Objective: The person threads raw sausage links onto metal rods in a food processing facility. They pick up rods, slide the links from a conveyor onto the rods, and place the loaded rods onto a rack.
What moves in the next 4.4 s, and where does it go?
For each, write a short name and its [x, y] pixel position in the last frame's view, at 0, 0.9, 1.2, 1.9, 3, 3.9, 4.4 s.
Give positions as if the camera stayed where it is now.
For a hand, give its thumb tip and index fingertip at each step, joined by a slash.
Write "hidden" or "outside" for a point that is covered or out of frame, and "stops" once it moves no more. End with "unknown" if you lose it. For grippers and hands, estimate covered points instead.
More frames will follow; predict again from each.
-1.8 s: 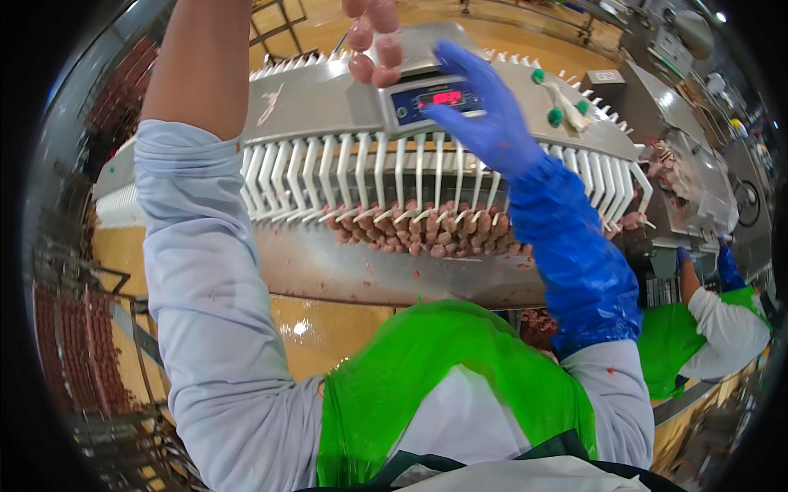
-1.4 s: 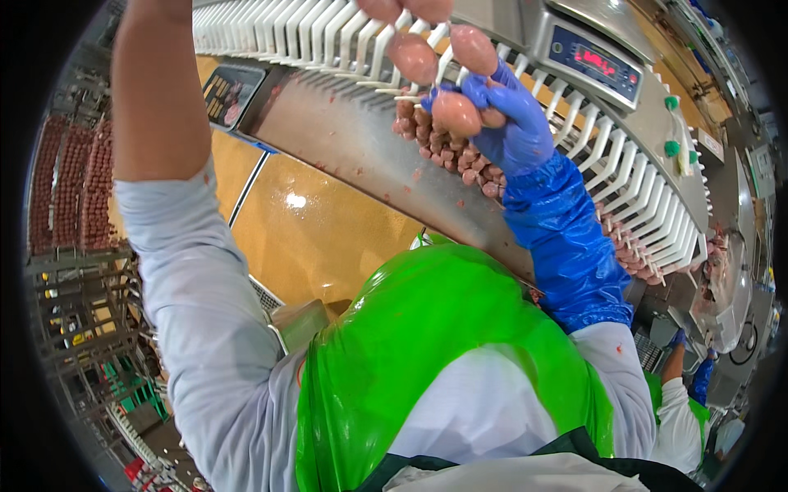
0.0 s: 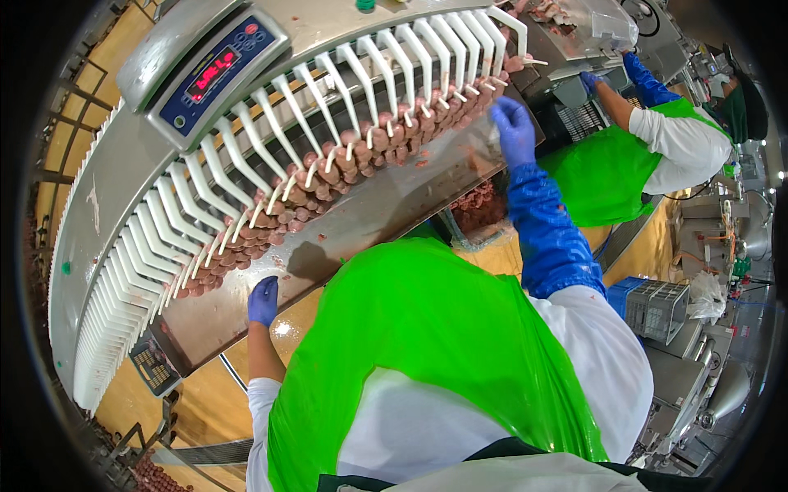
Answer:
left hand: [273, 284]/[274, 278] [315, 304]/[309, 305] [324, 311]/[320, 310] [339, 326]/[334, 326] [317, 347]/[316, 345] [323, 341]/[320, 341] [467, 156]/[460, 137]
right hand: [494, 113]/[497, 101] [513, 60]/[522, 46] [502, 70]/[498, 66] [508, 52]/[508, 41] [515, 60]/[514, 55] [511, 69]/[512, 59] [552, 79]/[551, 88]

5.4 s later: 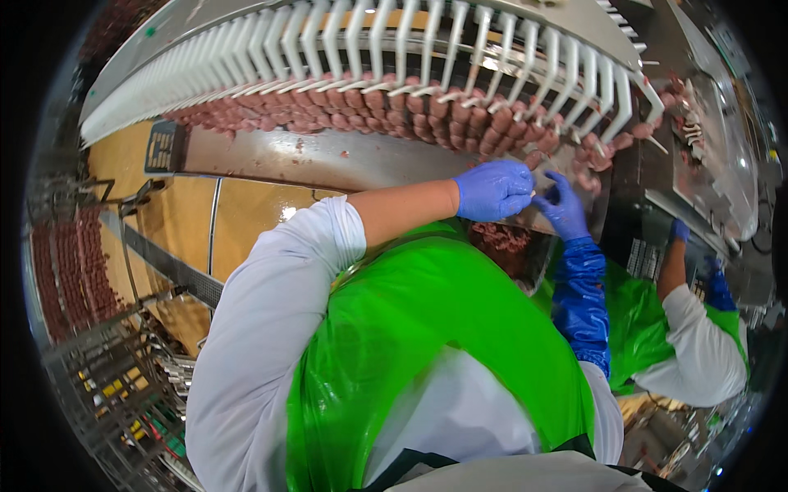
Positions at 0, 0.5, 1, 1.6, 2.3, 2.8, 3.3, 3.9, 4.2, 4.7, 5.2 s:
bunch of pink sausage links: hidden hidden hidden hidden hidden [507, 165] [513, 164] [519, 167] [460, 202] [443, 197] [485, 212]
long chain of raw sausage links: [388, 113] [390, 112] [369, 109] [369, 112] [369, 114] [348, 107] stops
left hand: [527, 202]/[521, 198] [519, 210]/[509, 212] [446, 173]/[468, 175] [504, 182]/[491, 166] [471, 189]/[458, 175] [505, 209]/[504, 199] [499, 220]/[494, 218] [539, 120]/[552, 139] [445, 171]/[450, 181] [383, 209]/[389, 206] [529, 172]/[522, 189]
right hand: [538, 196]/[542, 186] [531, 225]/[527, 227] [519, 150]/[517, 139] [498, 171]/[493, 171] [507, 165]/[511, 161] [496, 210]/[497, 203] [530, 184]/[532, 183] [500, 233]/[499, 232] [493, 237]/[480, 239] [466, 190]/[457, 203] [492, 219]/[487, 224]

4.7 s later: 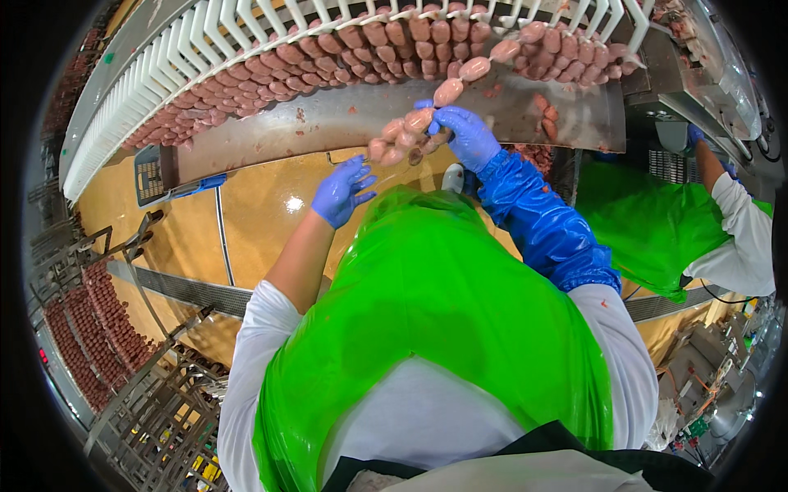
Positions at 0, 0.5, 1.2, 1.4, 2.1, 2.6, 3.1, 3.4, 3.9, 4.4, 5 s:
bunch of pink sausage links: [412, 129] [467, 133] [452, 104] [484, 105] [481, 56] [492, 88] [501, 98] [508, 104] [493, 86] [476, 56] [454, 98]
left hand: [355, 165]/[363, 161] [502, 72]/[500, 94] [391, 70]/[390, 88] [460, 88]/[459, 97] [503, 62]/[508, 71] [484, 109]/[475, 115] [493, 112]/[498, 105] [502, 130]/[493, 136] [501, 102]/[519, 103] [474, 54]/[479, 53] [449, 90]/[436, 61]
right hand: [437, 113]/[431, 131] [478, 140]/[476, 148] [562, 140]/[555, 131] [538, 126]/[526, 113] [532, 126]/[529, 117] [520, 95]/[492, 68] [530, 81]/[506, 54] [526, 82]/[502, 55] [534, 74]/[509, 46] [496, 92]/[481, 56] [481, 99]/[481, 102]

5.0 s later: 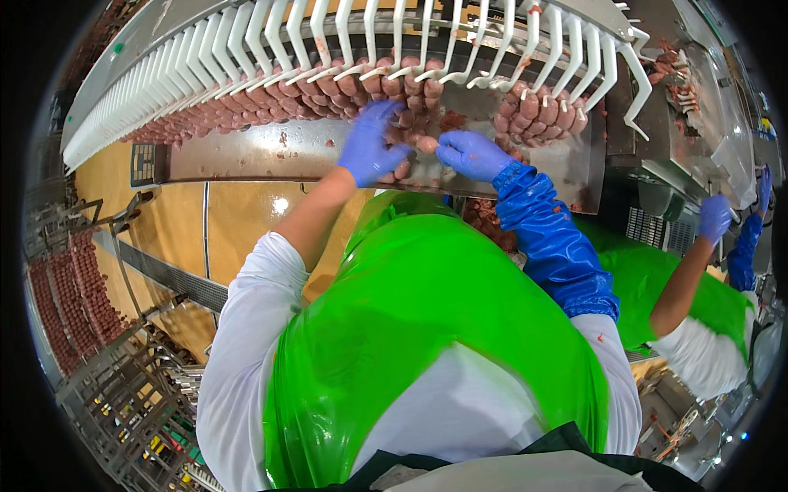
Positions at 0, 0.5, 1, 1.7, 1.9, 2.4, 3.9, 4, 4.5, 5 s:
bunch of pink sausage links: [412, 150] [392, 150] [387, 147] [404, 152] [410, 154] [425, 158] outside outside outside outside
left hand: [408, 142]/[399, 112] [452, 169]/[446, 180] [452, 156]/[445, 167] [437, 158]/[434, 151] [435, 160]/[433, 154] [431, 169]/[434, 145] unknown
right hand: [440, 153]/[442, 155] [457, 174]/[462, 171] [485, 137]/[489, 136] [441, 143]/[443, 142] [455, 146]/[457, 151] [424, 142]/[432, 153] outside outside unknown

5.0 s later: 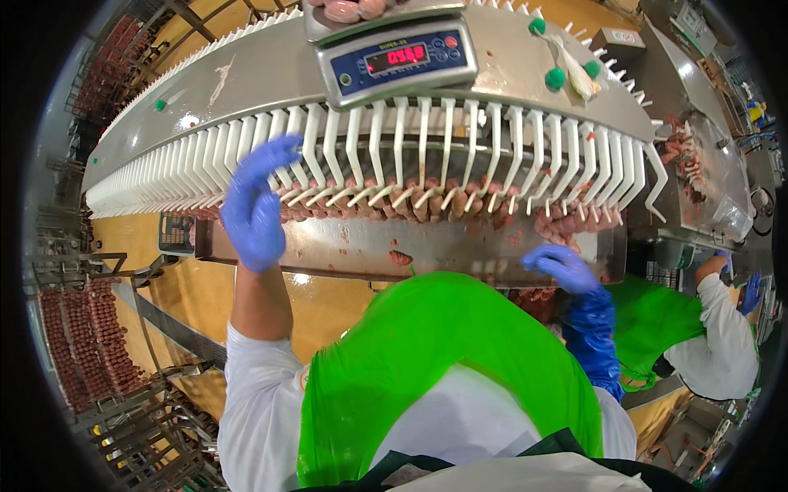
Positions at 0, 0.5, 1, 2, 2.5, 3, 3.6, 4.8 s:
looped strand of raw sausage links: [573, 221] [560, 208] [557, 207] [580, 224] [566, 216] [569, 224] [560, 220] [602, 227]
left hand: [270, 188]/[280, 151] [384, 282]/[394, 260] [522, 284]/[531, 271] [528, 239]/[530, 252] [527, 242]/[515, 247] [538, 273]/[521, 259] [527, 272]/[517, 256] [608, 260]/[616, 247]
right hand: [539, 264]/[530, 260] [540, 237]/[551, 223] [518, 264]/[518, 254] [565, 240]/[565, 235] [537, 231]/[528, 219] [536, 255]/[524, 254] [531, 248]/[525, 238] [618, 274]/[609, 259]

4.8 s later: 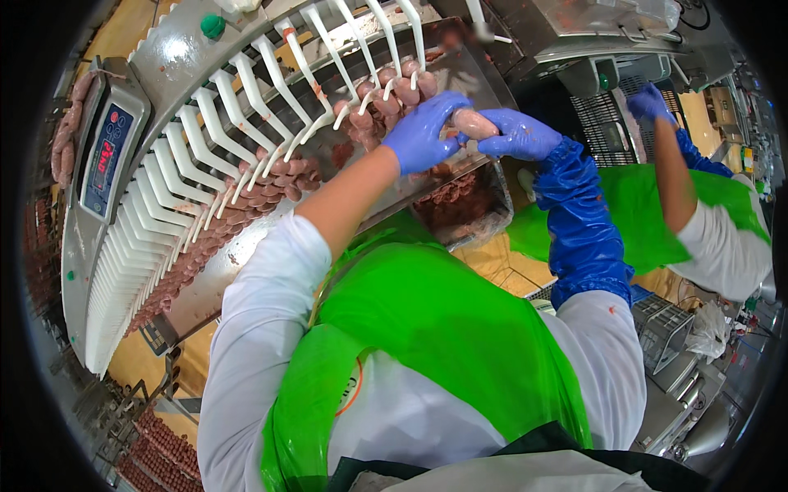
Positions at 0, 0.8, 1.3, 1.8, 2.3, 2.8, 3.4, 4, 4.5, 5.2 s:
looped strand of raw sausage links: [406, 108] [382, 122] [392, 114] [379, 125] [371, 128] hidden hidden hidden hidden hidden
long steel rod: hidden hidden hidden hidden hidden hidden hidden [341, 465] [342, 459] outside
left hand: [458, 137]/[465, 112] [342, 171]/[363, 180] [399, 166]/[390, 174] [422, 189]/[416, 170] [365, 216]/[360, 186] [289, 398]/[284, 397] [385, 393]/[388, 390] [334, 466]/[340, 465] [338, 457]/[341, 460] [238, 488]/[241, 491]
right hand: [480, 147]/[462, 133] [432, 107]/[419, 101] [419, 136]/[411, 141] [432, 144]/[414, 146] [432, 147]/[430, 149] [309, 183]/[317, 181] [225, 296]/[226, 289] [193, 345]/[193, 340] [186, 375]/[186, 371] [225, 460]/[225, 459]

